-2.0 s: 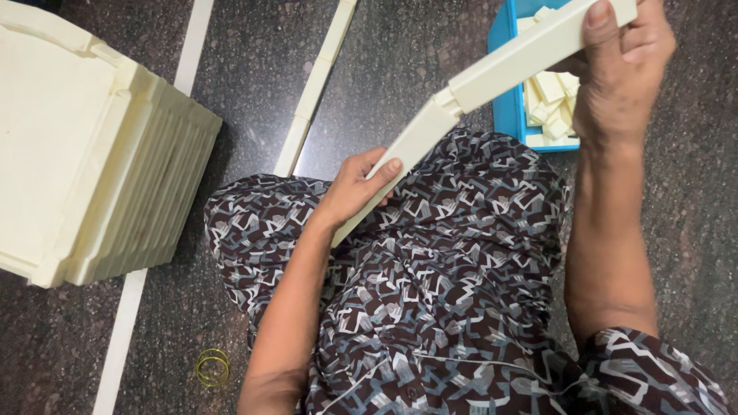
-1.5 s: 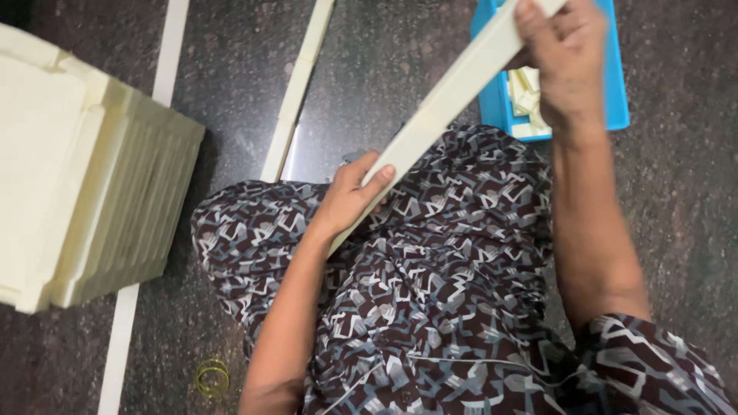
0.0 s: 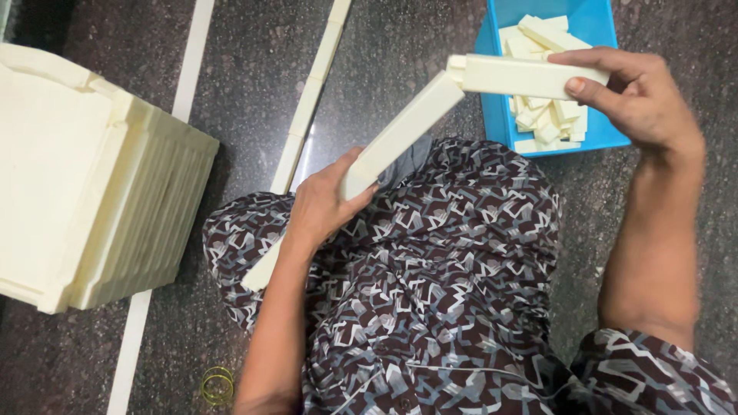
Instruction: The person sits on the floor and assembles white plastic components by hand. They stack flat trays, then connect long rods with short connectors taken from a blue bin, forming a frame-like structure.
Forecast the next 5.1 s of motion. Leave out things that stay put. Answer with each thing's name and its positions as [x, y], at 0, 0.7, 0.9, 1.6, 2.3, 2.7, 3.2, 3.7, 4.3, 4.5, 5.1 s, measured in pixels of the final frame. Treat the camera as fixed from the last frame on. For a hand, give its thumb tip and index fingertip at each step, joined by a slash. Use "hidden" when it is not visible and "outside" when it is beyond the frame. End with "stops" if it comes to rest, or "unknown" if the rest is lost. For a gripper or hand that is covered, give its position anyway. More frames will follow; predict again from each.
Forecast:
long white plastic rod: [311, 92] [311, 92] [311, 92] [311, 92] [311, 92] [311, 92] [311, 92] [325, 77] [332, 62] [326, 74] [325, 74]
long white plastic rod: [357, 176] [394, 180] [412, 164] [351, 82] [358, 120] [439, 48] [361, 85] [346, 79] [349, 69] [341, 86] [336, 91]
short white plastic rod piece: [527, 77] [542, 126] hidden hidden hidden hidden hidden hidden hidden hidden hidden
left hand: [372, 191]/[358, 148] [344, 219]/[350, 168] [361, 209]/[359, 162] [358, 102]/[340, 66] [336, 128]/[358, 94] [332, 103]/[276, 44] [332, 163]/[326, 158] [321, 153]/[304, 135] [318, 153]/[310, 121] [293, 164]/[295, 129] [306, 169]/[297, 139]
right hand: [569, 86]/[558, 62] [586, 120]/[559, 106] [595, 96]/[576, 89] [498, 88]/[498, 80] [427, 116]/[441, 62] [400, 109]/[417, 95] [404, 122]/[412, 100] [448, 93]/[455, 78] [532, 113]/[556, 101] [561, 98]/[587, 81] [529, 80]/[531, 71]

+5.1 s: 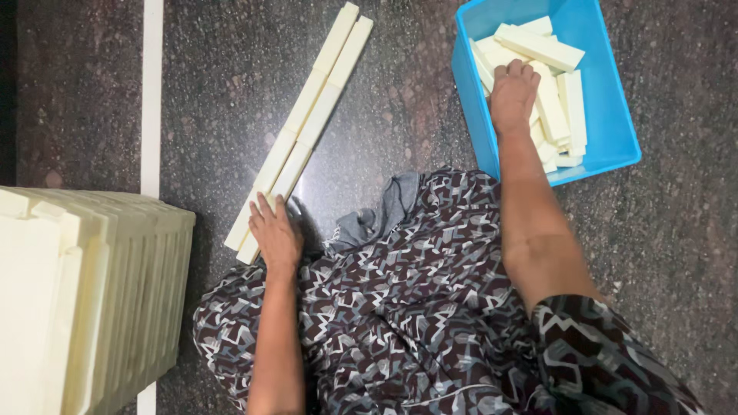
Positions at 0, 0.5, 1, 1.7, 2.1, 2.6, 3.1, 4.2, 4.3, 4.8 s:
long white plastic rod: [292, 124] [275, 153] stops
long white plastic rod: [307, 138] [296, 159] stops
long white plastic rod: hidden [440, 140] [330, 241] [349, 290] [390, 275] [385, 252] [372, 242] [343, 257] [345, 258] [343, 277]
short white plastic rod piece: hidden [520, 59] [414, 189] [423, 247] [422, 256] hidden hidden hidden hidden hidden
short white plastic rod piece: hidden hidden hidden hidden hidden hidden hidden [443, 186] [445, 189] [456, 204]
left hand: [291, 224]/[276, 197] [392, 221]/[358, 178] [335, 268]/[329, 242] [346, 315]/[345, 292] [359, 317]/[355, 292] [377, 279]/[368, 261] [366, 263]/[365, 254] [332, 289]/[326, 263] [333, 291]/[328, 265] [331, 302]/[334, 276]
right hand: [500, 88]/[500, 79] [478, 92]/[479, 81] [428, 221]/[425, 192] [437, 266]/[447, 243] [434, 274]/[428, 252] [506, 112]/[528, 119] [494, 134]/[519, 112] [469, 190]/[449, 167] [471, 191]/[450, 168] [472, 204]/[452, 187]

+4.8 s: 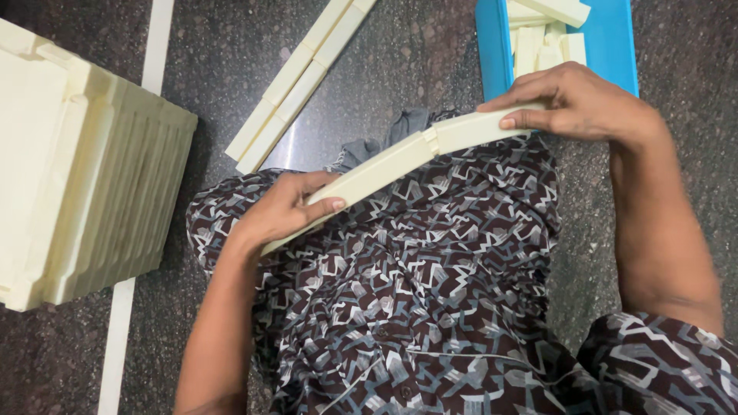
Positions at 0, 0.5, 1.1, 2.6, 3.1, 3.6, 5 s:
long white plastic rod: [357, 184] [358, 186] [407, 151] [362, 166] [369, 157] stops
short white plastic rod piece: [487, 127] [480, 139] [478, 105] hidden hidden hidden hidden
short white plastic rod piece: hidden hidden hidden [532, 77] outside outside outside
left hand: [344, 204]/[347, 184] [339, 208]/[342, 190] [351, 191]/[350, 179] [334, 208]/[336, 200] [336, 209]/[339, 198] [329, 214]/[332, 201] [329, 216]/[332, 201]
right hand: [504, 127]/[486, 109] [497, 140]/[477, 125] [528, 62]/[522, 52] [508, 102]/[528, 90] [501, 6]/[481, 11] outside/[474, 7] outside/[470, 4]

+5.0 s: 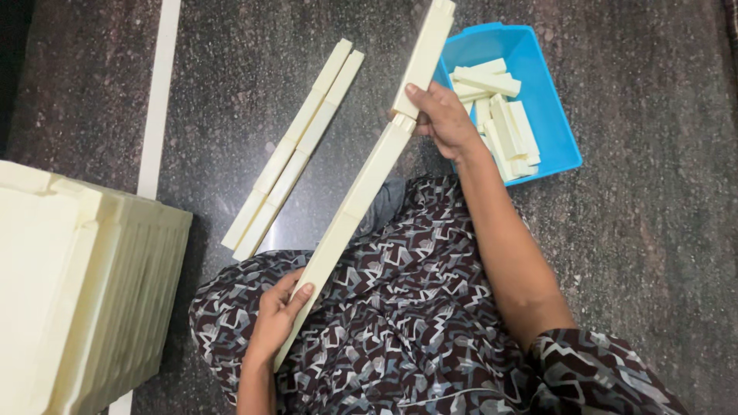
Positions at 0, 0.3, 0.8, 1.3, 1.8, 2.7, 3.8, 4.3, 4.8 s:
long white plastic rod: [287, 143] [287, 143] [287, 143] [287, 143] [287, 143] [289, 124] [301, 115] [297, 120] [297, 124]
long white plastic rod: [300, 156] [300, 156] [300, 156] [300, 156] [300, 156] [301, 135] [316, 123] [313, 127] [311, 133]
long white plastic rod: [344, 231] [340, 230] [366, 179] [355, 167] [346, 147] [326, 149] [330, 136] [324, 138] [325, 143]
left hand: [311, 287]/[313, 272] [310, 286]/[313, 271] [311, 283]/[314, 269] [303, 258]/[301, 245] [310, 201]/[303, 194] [286, 225]/[245, 213] [294, 231]/[254, 204] [288, 234]/[251, 202] [277, 236]/[243, 203]
right hand: [412, 89]/[402, 96] [414, 86]/[406, 91] [407, 93]/[401, 96] [400, 99]/[394, 109] [388, 138]/[397, 133] [333, 168]/[333, 127] [352, 136]/[350, 103] [517, 142]/[547, 129] [505, 153]/[534, 132]

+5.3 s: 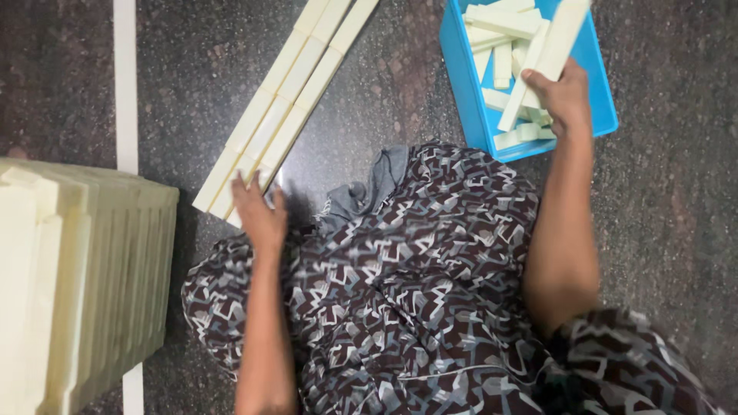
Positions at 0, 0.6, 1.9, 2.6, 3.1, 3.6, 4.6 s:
long white plastic rod: [266, 92] [250, 105] stops
long white plastic rod: [284, 101] [266, 112] stops
long white plastic rod: [301, 111] [283, 121] stops
long white plastic rod: [522, 78] [349, 213] [320, 200] [323, 206] [341, 213] [336, 223] [366, 169]
short white plastic rod piece: [558, 46] [400, 88] hidden hidden hidden hidden hidden
short white plastic rod piece: hidden hidden hidden hidden [450, 57] [411, 76] [400, 92]
left hand: [279, 189]/[256, 169] [357, 223]/[369, 204] [325, 205]/[328, 200] [324, 205]/[332, 204] [341, 212]/[347, 210] [342, 223]/[350, 217] [339, 230]/[349, 216]
right hand: [526, 75]/[538, 61] [396, 104]/[378, 97] [488, 77]/[496, 60] [479, 113]/[496, 91] [471, 29]/[470, 22] [426, 49]/[430, 35] [399, 65]/[406, 57]

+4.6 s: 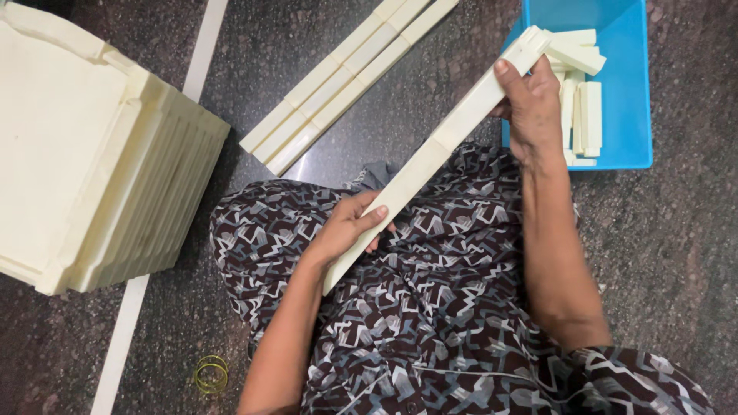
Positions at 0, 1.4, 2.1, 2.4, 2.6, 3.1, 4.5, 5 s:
long white plastic rod: [431, 156] [381, 141] [357, 183] [349, 189] [345, 190] [326, 217] [380, 143] [369, 98]
short white plastic rod piece: hidden [562, 77] [541, 111] [550, 111] [550, 110] [494, 130] [509, 104] hidden
left hand: [386, 209]/[395, 198] [347, 185]/[334, 155] [319, 224]/[310, 188] [309, 229]/[304, 191] [311, 228]/[310, 185] [377, 206]/[376, 158] [326, 174]/[323, 141] [352, 131]/[338, 107]
right hand: [501, 61]/[505, 57] [572, 89]/[575, 72] [563, 108]/[552, 93] [567, 108]/[554, 91] [563, 111]/[550, 93] [517, 126]/[502, 111] [559, 84]/[567, 51] [579, 106]/[589, 91]

